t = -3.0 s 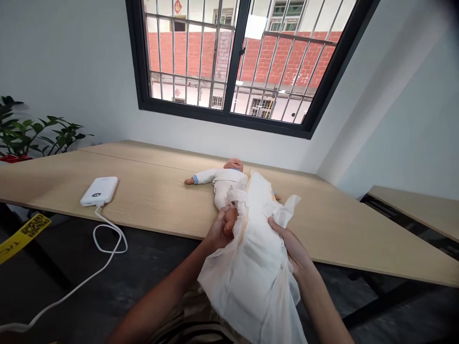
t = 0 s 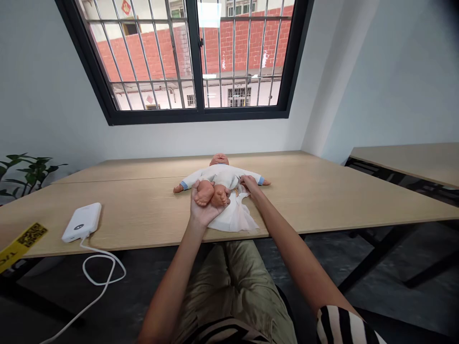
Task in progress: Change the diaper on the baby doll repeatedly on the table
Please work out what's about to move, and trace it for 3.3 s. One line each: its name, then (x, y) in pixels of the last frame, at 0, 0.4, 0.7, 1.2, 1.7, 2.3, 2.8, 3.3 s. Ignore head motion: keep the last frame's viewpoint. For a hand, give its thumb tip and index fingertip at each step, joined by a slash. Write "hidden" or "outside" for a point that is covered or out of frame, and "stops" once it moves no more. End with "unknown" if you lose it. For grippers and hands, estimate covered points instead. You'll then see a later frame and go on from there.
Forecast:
left hand: (200, 180)/(211, 184) (189, 165)/(202, 168) (195, 166)/(208, 169) (199, 177)/(212, 181) (198, 176)/(211, 180) (197, 179)/(209, 182) stops
right hand: (241, 180)/(241, 181) (238, 188)/(238, 186) (246, 185)/(243, 185) (238, 188)/(235, 190) (234, 185)/(235, 185) (234, 189)/(233, 187) (236, 184)/(234, 186) (245, 180)/(244, 182)

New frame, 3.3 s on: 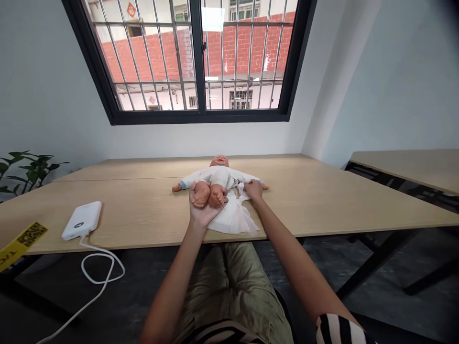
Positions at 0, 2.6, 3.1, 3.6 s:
white diaper: (233, 213) (216, 207) stops
left hand: (196, 182)/(208, 186) (216, 201)/(226, 206) (199, 195)/(205, 194) (210, 205)/(206, 198)
right hand: (245, 182)/(244, 184) (242, 181)/(233, 185) unknown

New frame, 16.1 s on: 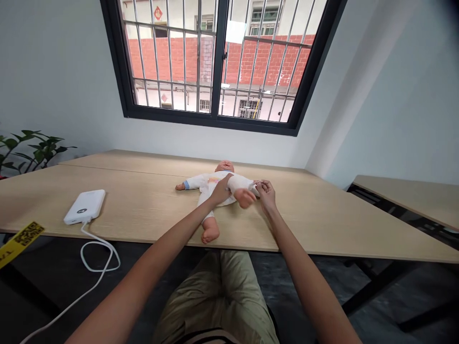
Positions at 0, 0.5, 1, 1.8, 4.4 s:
left hand: (235, 192)/(238, 181) (236, 204)/(250, 196) (237, 196)/(242, 192) (232, 190)/(232, 184) (204, 176)/(203, 175)
right hand: (257, 182)/(260, 183) (239, 182)/(240, 182) (235, 185)/(237, 182) (233, 186)/(239, 182) (244, 182)/(244, 187)

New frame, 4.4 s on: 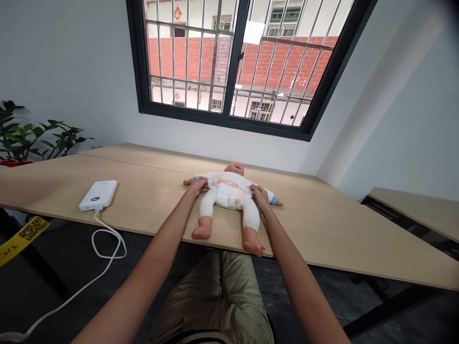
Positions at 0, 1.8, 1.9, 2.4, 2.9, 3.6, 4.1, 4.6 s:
right hand: (252, 184)/(252, 190) (251, 184)/(251, 190) (251, 184)/(251, 190) (250, 184)/(251, 190) (251, 180)/(251, 184) (222, 177)/(219, 175) (217, 173)/(217, 173) unknown

